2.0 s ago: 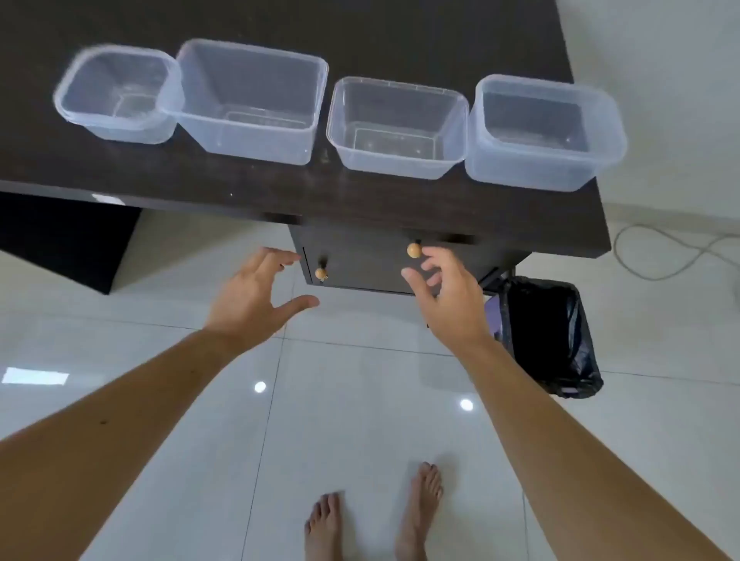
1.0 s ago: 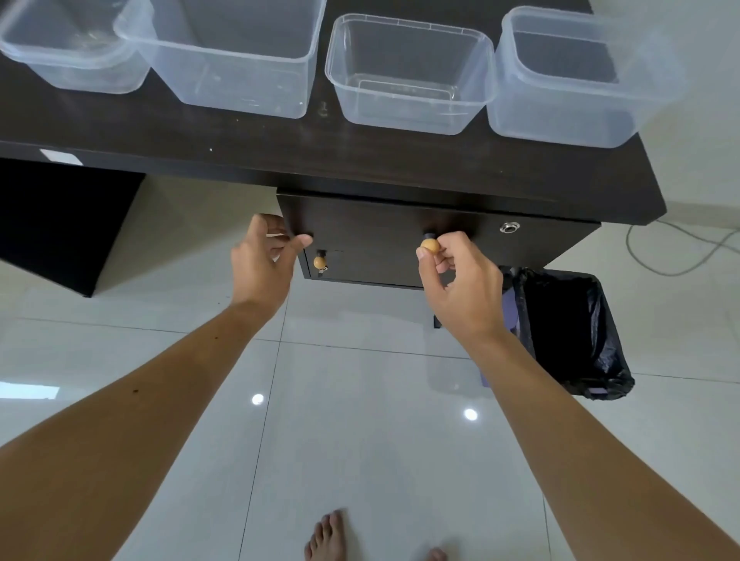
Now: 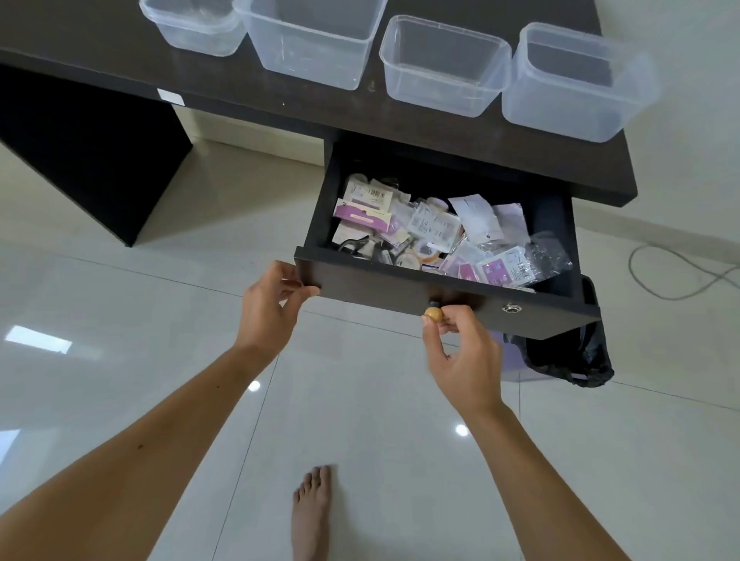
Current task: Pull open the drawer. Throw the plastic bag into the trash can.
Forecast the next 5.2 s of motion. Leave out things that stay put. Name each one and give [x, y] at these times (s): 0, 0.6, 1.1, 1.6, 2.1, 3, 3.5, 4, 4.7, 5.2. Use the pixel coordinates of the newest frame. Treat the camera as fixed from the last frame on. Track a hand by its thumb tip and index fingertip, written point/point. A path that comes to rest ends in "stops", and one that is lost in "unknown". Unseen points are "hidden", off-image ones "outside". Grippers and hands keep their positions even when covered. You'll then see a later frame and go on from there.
dark desk drawer with wooden knob: [442, 245] [438, 276] [443, 267] [443, 258] stops
bunch of clear plastic bags with purple labels: [405, 222] [405, 222] [405, 222] [405, 222] [406, 251] [429, 237] [392, 277] [391, 280] [405, 256] [423, 251]
left hand: [312, 286]/[299, 281] [298, 332]/[291, 327] [255, 280]/[270, 276] [378, 231]/[375, 198] [378, 256]/[389, 187] [408, 187]/[415, 211] [379, 280]/[384, 257] [377, 277]/[378, 258] [386, 249]/[384, 235] [396, 248]/[392, 233]
right hand: [431, 319]/[440, 321] [426, 369]/[435, 367] [443, 355]/[452, 352] [445, 273]/[456, 255] [427, 274]/[447, 239] [441, 249]/[455, 225] [408, 249]/[417, 235] [403, 260]/[412, 260] [503, 225]/[510, 211] [459, 266]/[465, 251]

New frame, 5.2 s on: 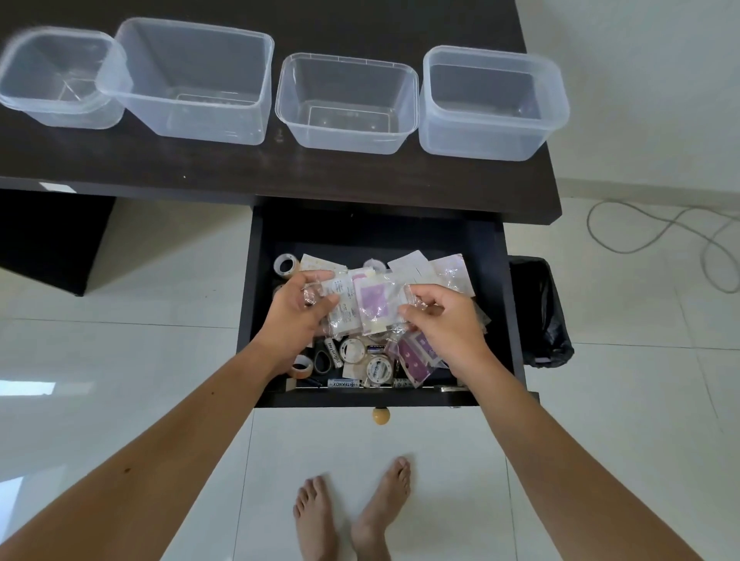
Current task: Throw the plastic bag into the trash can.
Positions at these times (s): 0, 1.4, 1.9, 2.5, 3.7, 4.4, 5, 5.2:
bunch of clear plastic bags with purple labels: [361, 303] [351, 299] [344, 301] [349, 304] [339, 287] [348, 296] [339, 289] [343, 290]
left hand: [336, 299]/[331, 280] [350, 304]/[343, 286] [337, 306]/[323, 275] [337, 300]/[339, 286] [319, 288]/[328, 275] [345, 293]/[344, 287] [338, 300]/[317, 262] [336, 300]/[325, 275]
right hand: [400, 307]/[405, 288] [380, 303]/[388, 290] [419, 298]/[440, 272] [412, 291]/[437, 271] [429, 319]/[428, 281] [393, 288]/[398, 288] [420, 306]/[445, 277] [419, 309]/[449, 274]

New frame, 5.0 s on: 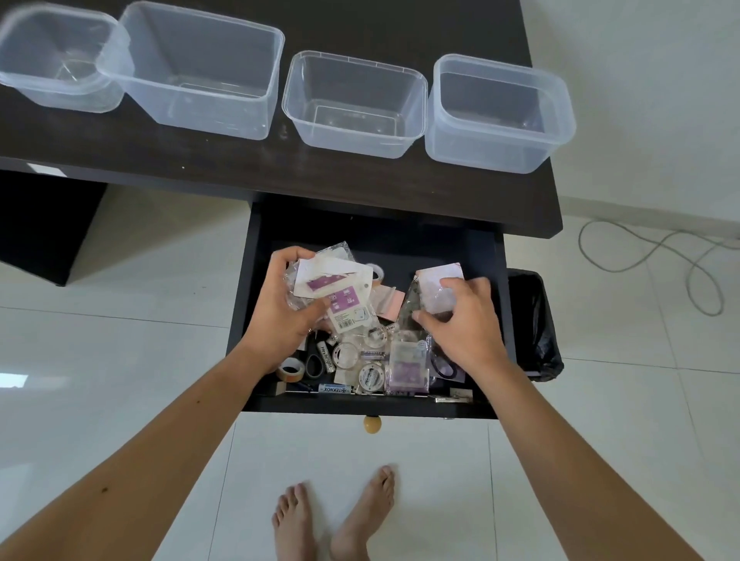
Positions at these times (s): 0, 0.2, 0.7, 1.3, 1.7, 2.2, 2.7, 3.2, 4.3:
bunch of clear plastic bags with purple labels: [335, 291] [340, 293] [332, 295] [334, 293] [336, 292] [344, 300] [331, 275] [330, 276] [612, 300]
left hand: [334, 303]/[315, 263] [332, 302]/[322, 276] [318, 286]/[323, 277] [317, 286]/[318, 280] [319, 287]/[319, 281] [323, 277]/[330, 283] [324, 287]/[312, 258] [322, 288]/[311, 261] [608, 303]/[584, 282]
right hand: [416, 313]/[442, 285] [415, 315]/[446, 281] [444, 309]/[442, 304] [423, 310]/[421, 291] [452, 263]/[451, 255] [359, 302]/[369, 280] [396, 326]/[396, 314] [411, 324]/[415, 323] [625, 308]/[632, 290]

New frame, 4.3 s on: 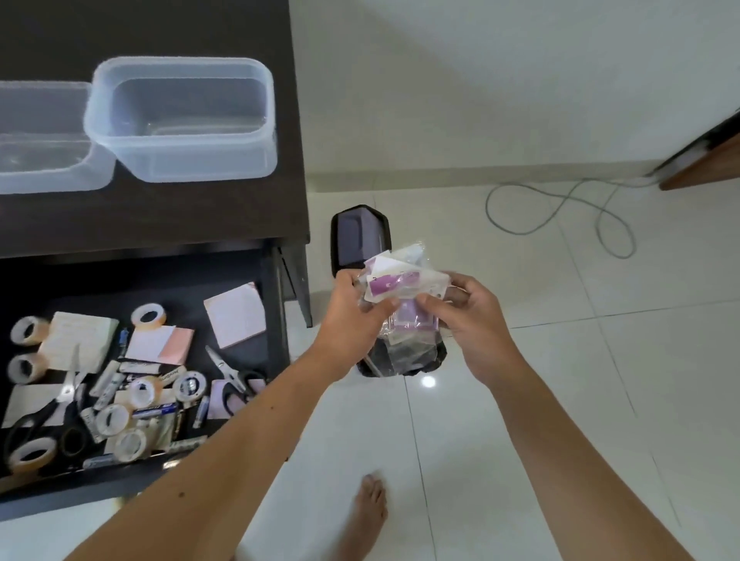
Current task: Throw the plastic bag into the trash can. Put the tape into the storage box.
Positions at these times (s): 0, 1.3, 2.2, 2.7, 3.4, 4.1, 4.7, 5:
bunch of clear plastic bags with purple labels: [402, 295] [382, 335] hidden hidden hidden hidden hidden hidden
handful of small tape rolls: [148, 316] [148, 316] [148, 316] [146, 318] outside outside outside outside
handful of small tape rolls: [143, 392] [143, 392] [143, 392] [144, 383] [115, 356] [68, 316] [38, 352] [38, 362]
left hand: [397, 299]/[374, 280] [386, 301]/[372, 280] [117, 341]/[113, 308] [147, 338]/[147, 289] [14, 385]/[3, 340] outside outside outside
right hand: [419, 300]/[432, 277] [410, 308]/[421, 287] [135, 413]/[131, 368] [142, 405]/[136, 369] [114, 374]/[81, 361] [35, 343]/[32, 312] [32, 376]/outside [36, 388]/[9, 354]

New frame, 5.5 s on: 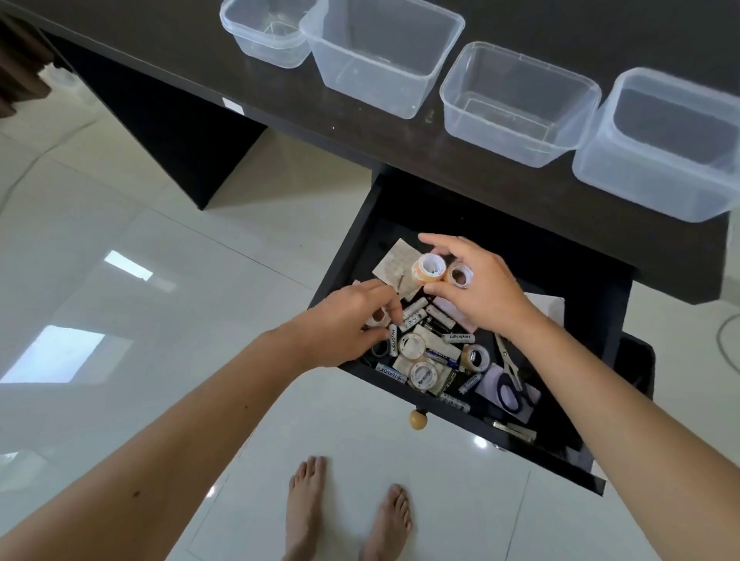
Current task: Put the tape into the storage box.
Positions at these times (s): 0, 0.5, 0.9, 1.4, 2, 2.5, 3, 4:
handful of small tape rolls: [375, 317] [410, 342] [413, 332] [419, 338] [410, 350] [403, 324] [321, 279] [317, 235]
handful of small tape rolls: [441, 271] [493, 335] [489, 351] [484, 358] [490, 357] [495, 349] [387, 329] [408, 249]
left hand: [387, 330]/[398, 321] [408, 367]/[432, 337] [420, 356]/[434, 327] [424, 359]/[446, 348] [413, 381]/[450, 358] [410, 350]/[425, 321] [329, 296]/[351, 267] [335, 251]/[348, 213]
right hand: [426, 290]/[420, 240] [473, 351]/[477, 323] [471, 366]/[473, 341] [466, 387]/[466, 346] [469, 372]/[463, 342] [470, 363]/[466, 335] [375, 353]/[368, 324] [387, 282]/[380, 238]

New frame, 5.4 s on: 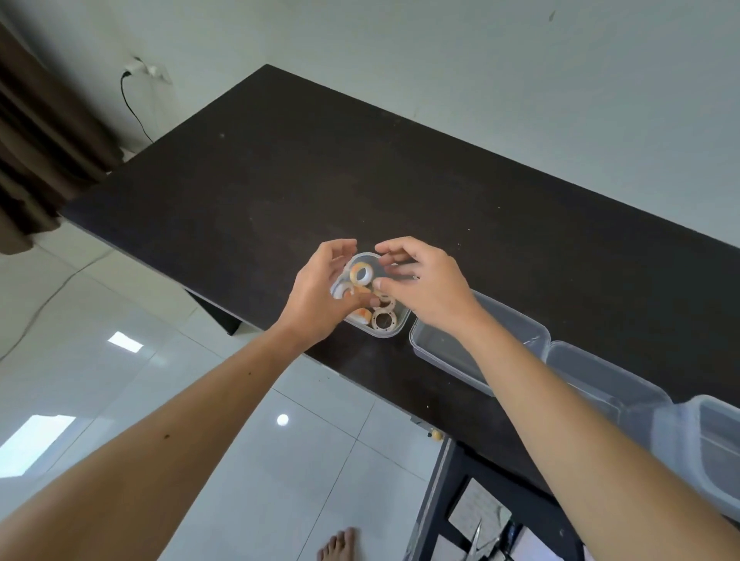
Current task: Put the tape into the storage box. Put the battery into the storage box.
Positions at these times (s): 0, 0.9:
left hand: [377, 299]/[356, 249] outside/[513, 521]
right hand: [375, 283]/[377, 251] outside/[584, 558]

